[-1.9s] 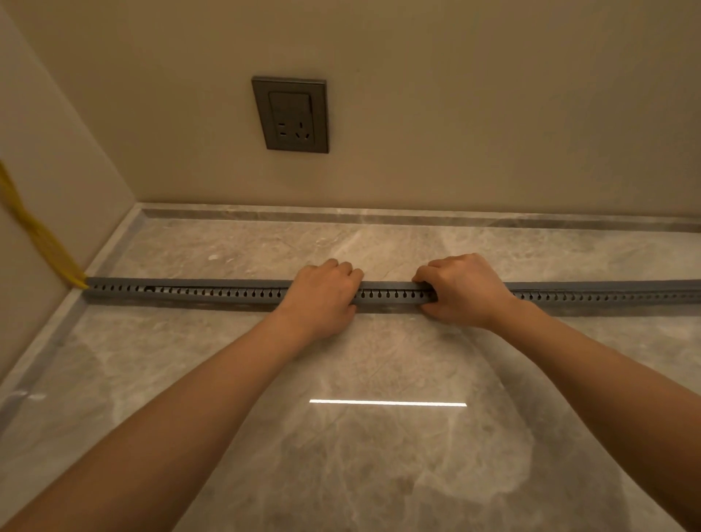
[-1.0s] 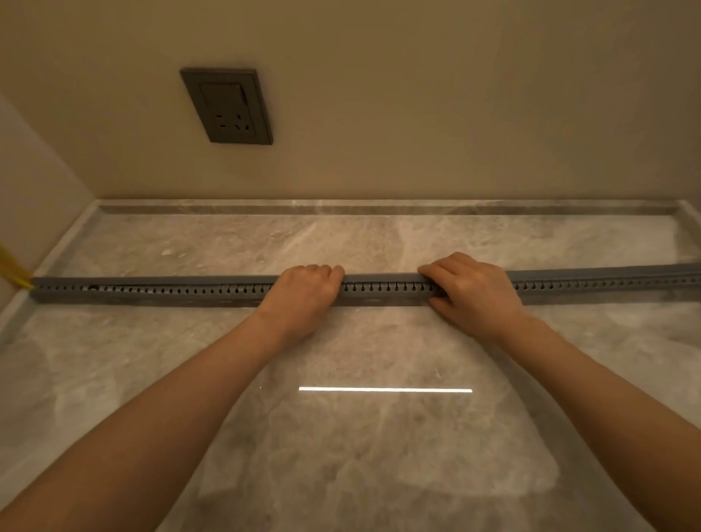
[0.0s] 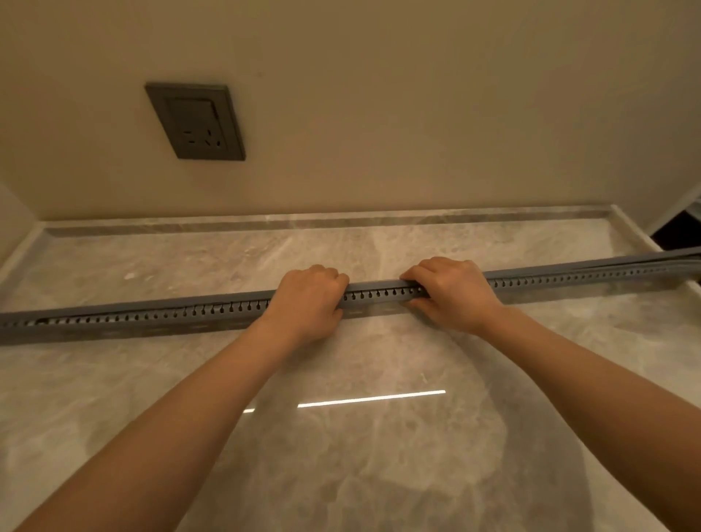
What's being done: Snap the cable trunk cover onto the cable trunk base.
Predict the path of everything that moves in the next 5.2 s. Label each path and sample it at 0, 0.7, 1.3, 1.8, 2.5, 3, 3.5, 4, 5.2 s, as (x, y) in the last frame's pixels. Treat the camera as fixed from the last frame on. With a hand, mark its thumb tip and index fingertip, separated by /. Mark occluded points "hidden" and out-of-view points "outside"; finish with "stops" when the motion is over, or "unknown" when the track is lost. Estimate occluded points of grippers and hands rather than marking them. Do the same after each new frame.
gray cable trunk cover: (367, 285) (395, 291) (356, 297) (366, 296) (395, 293) (413, 292) (411, 295) (418, 294) (437, 295)
gray slotted cable trunk base: (367, 297) (397, 304) (355, 310) (366, 309) (395, 306) (415, 305) (414, 308) (420, 309) (439, 308)
left hand: (343, 298)/(341, 287) (392, 297)/(391, 285) (396, 298)/(384, 291) (416, 300)/(403, 299) (446, 290)/(439, 285) (453, 295)/(440, 290) (450, 296)/(437, 292) (450, 298)/(443, 296) (522, 293)/(507, 285)
right hand: (408, 298)/(407, 276) (436, 303)/(414, 280) (461, 299)/(455, 280) (462, 298)/(457, 281) (481, 295)/(463, 277) (538, 300)/(534, 284) (530, 293)/(523, 280) (542, 297)/(540, 289) (592, 292)/(575, 277)

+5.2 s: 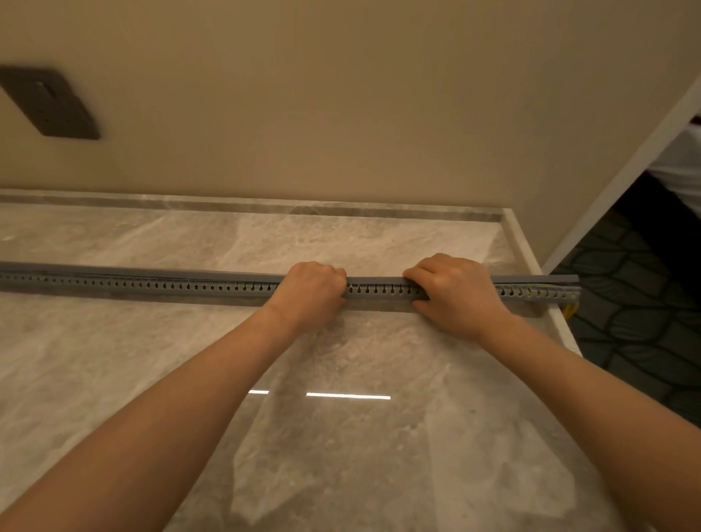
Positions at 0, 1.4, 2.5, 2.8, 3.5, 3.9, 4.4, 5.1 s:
gray cable trunk cover: (241, 276) (297, 277) (302, 276) (323, 275) (353, 275) (345, 275) (337, 275) (340, 280)
gray slotted cable trunk base: (241, 290) (296, 291) (300, 289) (321, 288) (351, 288) (343, 288) (336, 288) (339, 293)
left hand: (347, 286)/(338, 277) (400, 285)/(392, 278) (412, 287)/(397, 279) (476, 287)/(477, 271) (482, 283)/(474, 273) (480, 282)/(474, 276) (476, 280)/(473, 278) (478, 286)/(472, 286)
right hand: (416, 291)/(407, 275) (446, 294)/(433, 272) (487, 286)/(481, 274) (493, 284)/(494, 278) (564, 293)/(556, 276) (557, 279)/(566, 280) (546, 292)/(561, 277) (547, 305)/(562, 286)

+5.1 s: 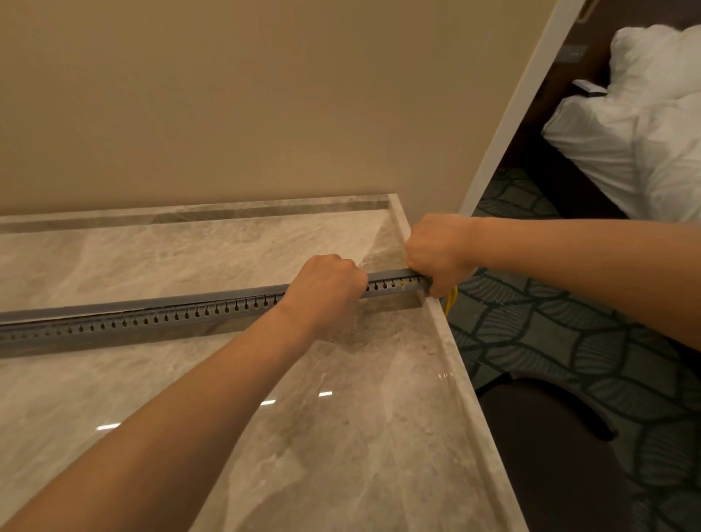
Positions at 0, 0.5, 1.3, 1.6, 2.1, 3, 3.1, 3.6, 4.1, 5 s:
gray cable trunk cover: (197, 298) (200, 298) (211, 301) (217, 297) (226, 294) (220, 286) (223, 284) (225, 283) (215, 285) (184, 281)
gray slotted cable trunk base: (197, 314) (200, 313) (210, 316) (216, 312) (225, 308) (218, 303) (222, 301) (223, 300) (213, 302) (184, 296)
left hand: (354, 283)/(350, 283) (361, 288)/(360, 292) (406, 285)/(396, 287) (408, 280)/(395, 282) (410, 282)/(399, 280) (404, 254)/(375, 277) (405, 253)/(378, 277) (403, 253)/(376, 280) (316, 323)/(292, 305) (213, 311)/(181, 294)
right hand: (429, 291)/(439, 271) (429, 292)/(442, 272) (429, 298)/(440, 274) (429, 289)/(445, 271) (411, 288)/(415, 275) (431, 225)/(426, 259) (435, 225)/(429, 260) (429, 232)/(426, 267) (443, 243)/(441, 280) (291, 286)/(293, 267)

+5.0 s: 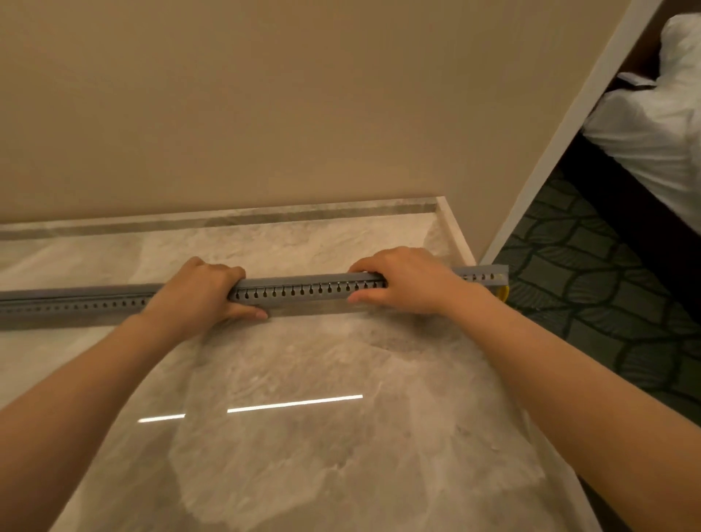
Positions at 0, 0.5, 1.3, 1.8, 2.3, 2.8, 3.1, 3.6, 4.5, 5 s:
gray cable trunk cover: (230, 283) (241, 246) (264, 226) (221, 229) (136, 228) (136, 228) (136, 228) (107, 246) (119, 235) (138, 236)
gray slotted cable trunk base: (230, 297) (246, 260) (268, 241) (223, 243) (143, 244) (143, 244) (143, 244) (118, 262) (127, 250) (146, 252)
yellow cable: (504, 293) (504, 293) (504, 293) (504, 293) (504, 293) (504, 293) (504, 293) (504, 293) outside outside
left hand: (268, 315)/(236, 297) (268, 253)/(239, 241) (272, 218)/(232, 202) (238, 232)/(218, 202) (85, 292)/(56, 254) outside outside outside outside outside
right hand: (346, 292)/(344, 272) (346, 248)/(363, 230) (346, 209)/(358, 186) (320, 216)/(317, 191) (127, 279)/(111, 248) outside outside outside outside outside

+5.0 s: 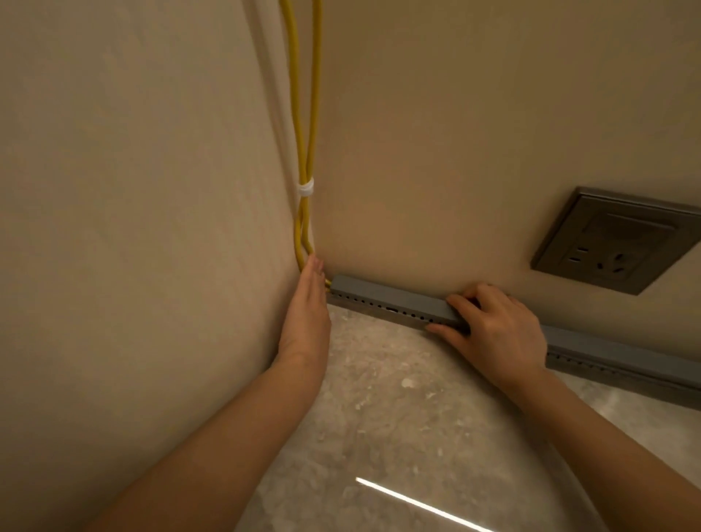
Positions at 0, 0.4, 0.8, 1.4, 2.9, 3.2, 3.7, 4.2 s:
gray cable trunk cover: (537, 335) (537, 335) (518, 327) (549, 330) (605, 343) (600, 343) (583, 337) (579, 333)
gray slotted cable trunk base: (537, 354) (536, 355) (517, 347) (546, 346) (599, 359) (594, 359) (576, 353) (571, 348)
yellow cable: (306, 176) (307, 175) (271, 254) stops
left hand: (331, 317)/(336, 272) (359, 284)/(339, 269) (372, 320)/(351, 266) (450, 314)/(424, 305) (583, 326)/(610, 366) (593, 325)/(623, 368) (593, 326)/(618, 366) (599, 331)/(623, 370)
right hand: (431, 320)/(454, 304) (425, 312)/(444, 293) (411, 304)/(427, 287) (434, 322)/(409, 290) (603, 384)/(627, 378) (607, 392)/(621, 376) outside outside

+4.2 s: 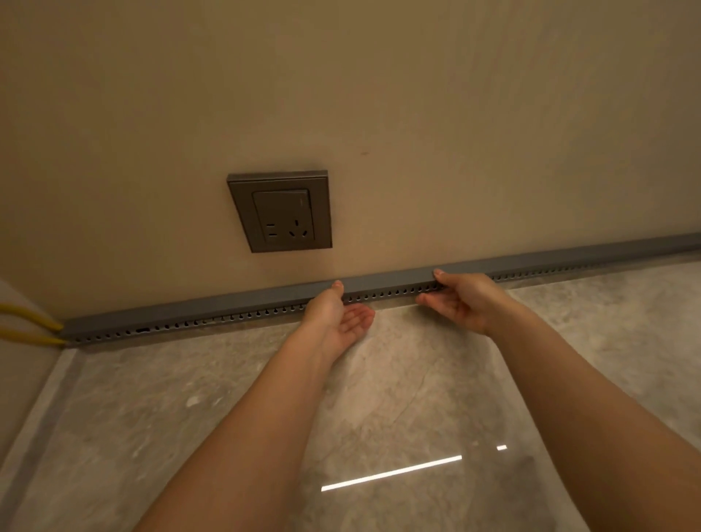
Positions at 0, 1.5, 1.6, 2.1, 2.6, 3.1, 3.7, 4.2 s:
gray cable trunk cover: (383, 281) (418, 276) (421, 275) (437, 273) (443, 272) (476, 268) (483, 266) (514, 262)
gray slotted cable trunk base: (383, 295) (420, 289) (424, 289) (440, 286) (446, 286) (474, 282) (485, 279) (516, 276)
left hand: (346, 281)/(367, 305) (424, 270)/(447, 289) (426, 271)/(449, 289) (425, 272)/(443, 289) (443, 269)/(453, 289) (487, 272)/(498, 280) (489, 271)/(481, 279) (566, 253)/(581, 274)
right hand: (429, 274)/(427, 282) (428, 272)/(445, 291) (431, 272)/(447, 295) (525, 260)/(524, 280) (515, 266)/(520, 274) (537, 259)/(537, 277) (616, 250)/(615, 257) (618, 251)/(613, 258)

